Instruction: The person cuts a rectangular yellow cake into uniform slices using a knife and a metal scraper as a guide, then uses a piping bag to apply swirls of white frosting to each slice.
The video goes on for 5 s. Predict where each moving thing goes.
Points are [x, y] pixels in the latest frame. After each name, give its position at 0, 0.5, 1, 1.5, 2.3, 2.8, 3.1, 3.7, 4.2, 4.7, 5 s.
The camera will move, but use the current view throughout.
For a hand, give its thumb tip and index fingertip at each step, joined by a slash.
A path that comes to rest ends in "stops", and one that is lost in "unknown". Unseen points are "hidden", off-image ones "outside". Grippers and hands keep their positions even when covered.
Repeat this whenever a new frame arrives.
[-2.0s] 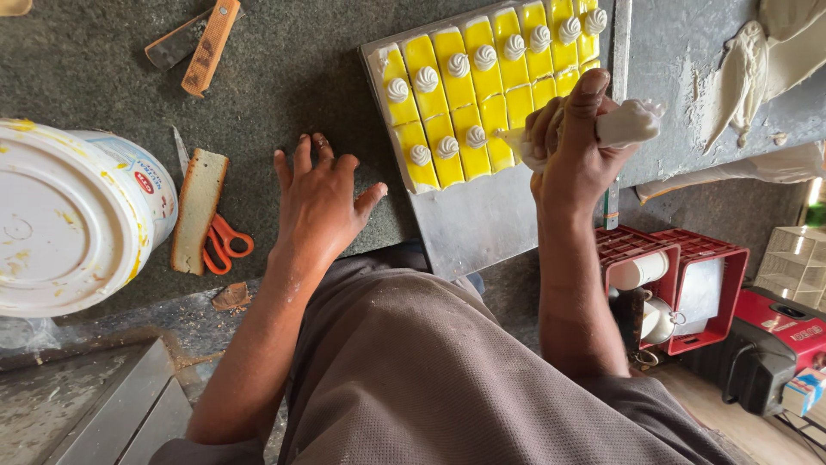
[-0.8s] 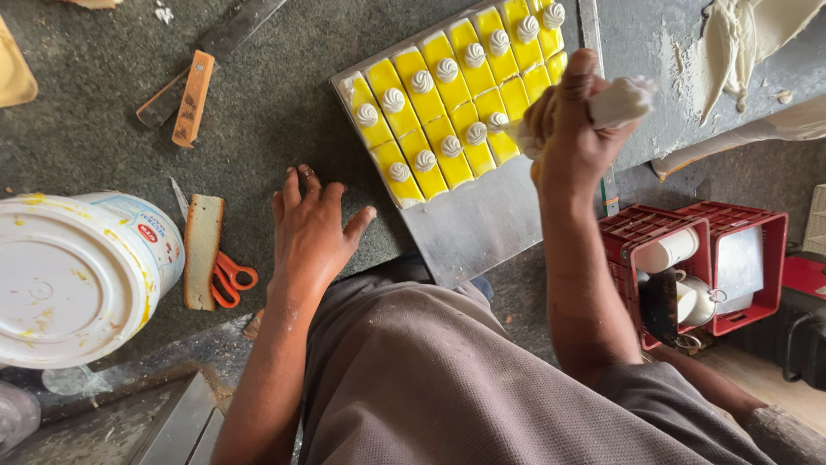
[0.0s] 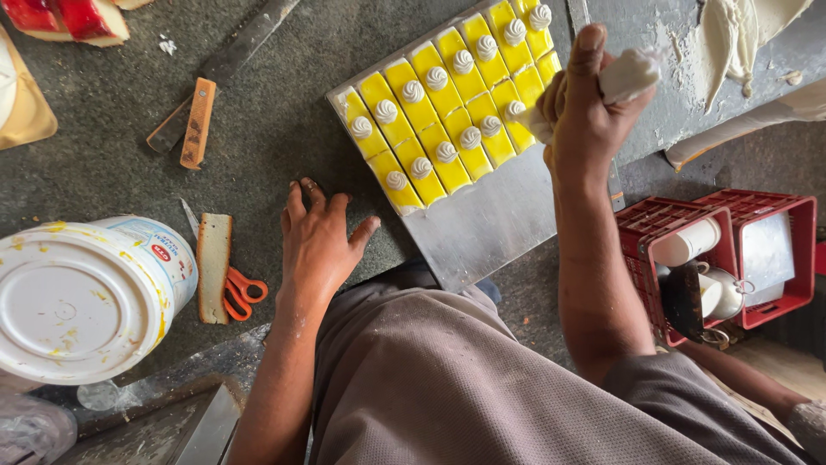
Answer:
white piping bag: [591, 97] [616, 75] [647, 71] [621, 43] [628, 40] [634, 21] [698, 77] [566, 155] [376, 264] [249, 188] [220, 181]
metal tray with sliced yellow cake: [465, 145] [465, 145] [465, 145] [465, 145] [465, 145] [465, 145] [465, 145] [465, 145] [465, 145] [465, 145] [450, 133]
green-handled palette knife: [581, 15] [581, 15] [581, 15] [581, 15] [581, 15] [581, 15] [581, 15] [581, 15] [581, 15] [581, 15] [573, 88]
left hand: [374, 221]/[342, 199] [374, 221]/[340, 192] [367, 222]/[334, 189] [358, 218]/[324, 184] [357, 230]/[322, 196] [352, 229]/[314, 196] [357, 224]/[320, 193] [405, 251]/[396, 250] [381, 275]/[387, 259] [314, 229]/[280, 217] [424, 238]/[410, 233]
right hand: [595, 41]/[571, 99] [627, 18]/[601, 70] [659, 6]/[636, 52] outside/[645, 57] outside/[605, 43] outside/[611, 25] [733, 21]/[695, 67] [549, 175]/[550, 158] [504, 301]/[500, 272] [556, 143]/[577, 119] [560, 138]/[584, 99]

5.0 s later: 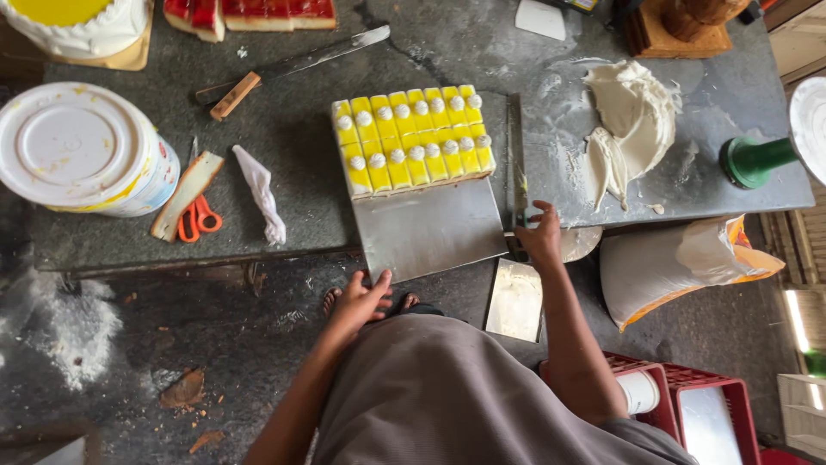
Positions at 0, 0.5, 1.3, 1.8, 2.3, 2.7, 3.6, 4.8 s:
metal tray with sliced yellow cake: [421, 181] [398, 168] [382, 190] [375, 162] [427, 133] [396, 149] [355, 152] [353, 158]
green-handled palette knife: [519, 178] [558, 176] [588, 182] [559, 171] [551, 165] [543, 128] [506, 135] [506, 135]
left hand: [385, 275]/[376, 278] [322, 261]/[328, 267] [321, 265]/[296, 263] [295, 201]/[256, 197] [319, 155]/[314, 183] [297, 181]/[272, 197] [295, 235]/[260, 250] [290, 223]/[258, 230]
right hand: [517, 230]/[536, 204] [553, 231]/[555, 206] [571, 249]/[576, 225] [550, 224]/[557, 207] [550, 222]/[556, 205] [542, 171]/[552, 160] [405, 94]/[401, 95] [513, 210]/[512, 205]

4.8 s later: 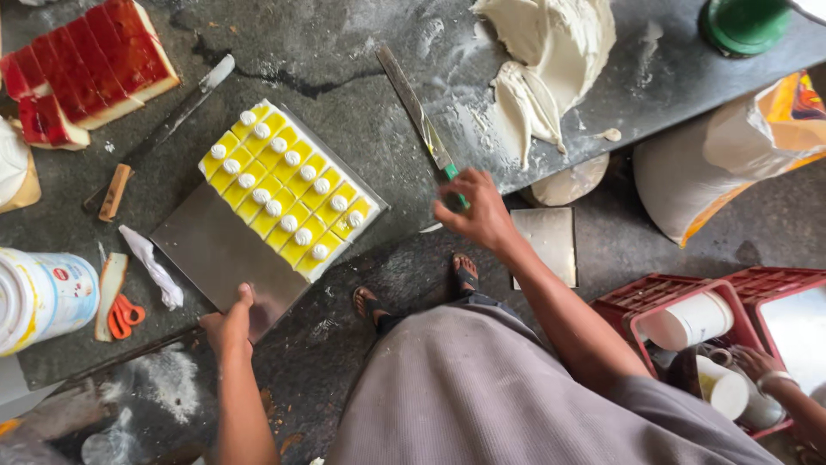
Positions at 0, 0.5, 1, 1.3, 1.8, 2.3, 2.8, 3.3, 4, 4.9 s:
metal tray with sliced yellow cake: [265, 217] [262, 211] [276, 215] [271, 203] [289, 204] [289, 204] [301, 205] [299, 215] [283, 200] [287, 200]
green-handled palette knife: [423, 127] [456, 153] [564, 154] [607, 199] [568, 211] [563, 210] [541, 224] [538, 224] [515, 169] [492, 179]
left hand: [247, 286]/[226, 299] [241, 280]/[226, 294] [248, 293]/[251, 289] [265, 292]/[268, 288] [300, 285]/[299, 280] [296, 283]/[302, 283] [311, 280]/[317, 276] [316, 276]/[325, 273] [298, 273]/[304, 270] [301, 278]/[301, 275]
right hand: [443, 213]/[442, 207] [476, 196]/[476, 166] [554, 183]/[558, 167] [601, 231]/[617, 209] [567, 238]/[574, 210] [576, 234]/[573, 216] [557, 238]/[557, 232] [547, 234]/[552, 215] [530, 210]/[532, 186] [500, 199]/[501, 211]

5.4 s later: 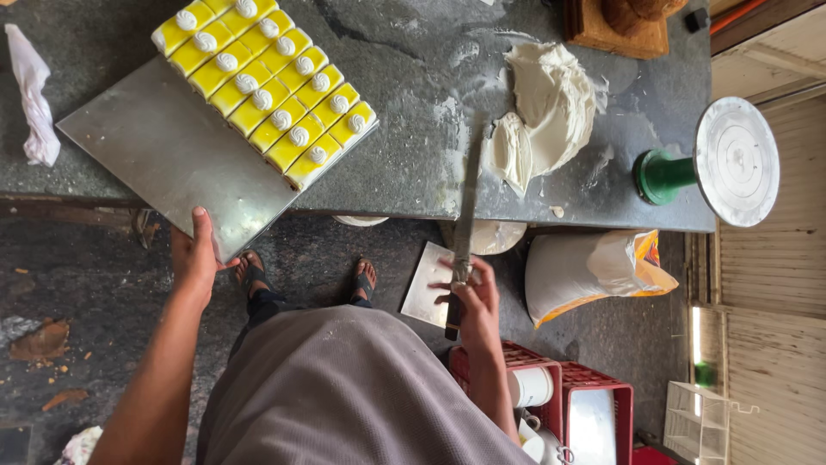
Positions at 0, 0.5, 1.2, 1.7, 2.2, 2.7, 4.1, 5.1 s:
green-handled palette knife: [465, 232] [474, 267] [459, 222] [486, 234] [479, 266] [457, 243] [444, 232] [481, 266]
left hand: [199, 207]/[192, 205] [205, 212]/[185, 203] [201, 210]/[181, 208] [204, 206]/[187, 202] [209, 208]/[181, 206] [209, 208]/[198, 206] [201, 207]/[211, 214] [196, 206]/[212, 215]
right hand: [461, 274]/[465, 255] [467, 299]/[483, 276] [463, 253]/[471, 230] [491, 257]/[490, 250] [472, 294]/[486, 275] [455, 284]/[459, 258] [453, 281]/[452, 258] [474, 270]/[477, 243]

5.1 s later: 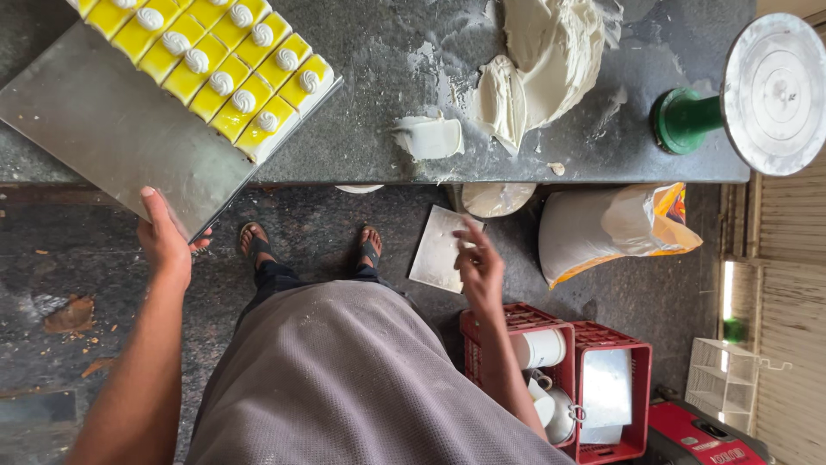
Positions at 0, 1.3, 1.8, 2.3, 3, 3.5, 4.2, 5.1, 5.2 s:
metal tray with sliced yellow cake: [168, 97] [181, 90] [171, 81] [171, 92] [190, 95] [206, 112] [199, 117] [175, 88] [179, 81]
green-handled palette knife: [465, 245] [447, 170] [477, 199] [460, 218] [227, 51] outside outside [490, 98] [487, 195]
left hand: [145, 190]/[174, 197] [151, 189]/[167, 194] [143, 183]/[159, 192] [158, 189]/[156, 192] [191, 192]/[198, 192] [223, 197]/[214, 195] [218, 203]/[197, 194] [181, 183]/[172, 183] [180, 183]/[173, 180]
right hand: [458, 250]/[461, 221] [453, 203]/[463, 180] [485, 226]/[480, 217] [449, 248]/[465, 226] [284, 64]/[248, 59] outside outside [496, 135]/[502, 119] [489, 212]/[494, 201]

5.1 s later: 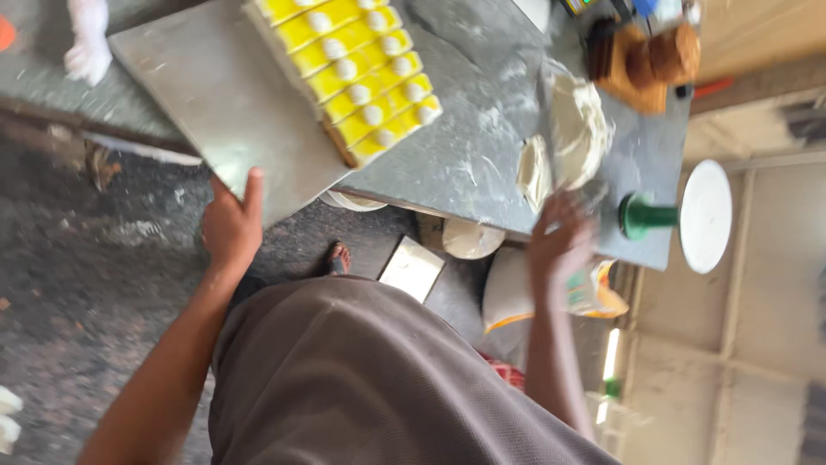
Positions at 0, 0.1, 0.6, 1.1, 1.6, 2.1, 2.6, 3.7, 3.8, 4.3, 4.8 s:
green-handled palette knife: [555, 174] [510, 245] [526, 264] [504, 221] [481, 88] outside outside [420, 111] [419, 109] outside outside
left hand: [260, 176]/[234, 173] [259, 175]/[235, 169] [234, 174]/[232, 202] [238, 164]/[236, 195] [238, 175]/[228, 171] [240, 180]/[244, 182] [245, 182]/[244, 185] [251, 176]/[245, 183] [251, 177]/[246, 185] [251, 175]/[249, 182] [248, 176]/[251, 179]
right hand: [552, 201]/[561, 191] [510, 259]/[515, 250] [520, 283]/[526, 268] [508, 251]/[504, 233] [494, 89]/[447, 79] outside [347, 72]/[360, 62] [415, 178]/[428, 169] [421, 171]/[432, 166] [370, 53]/[361, 40] outside

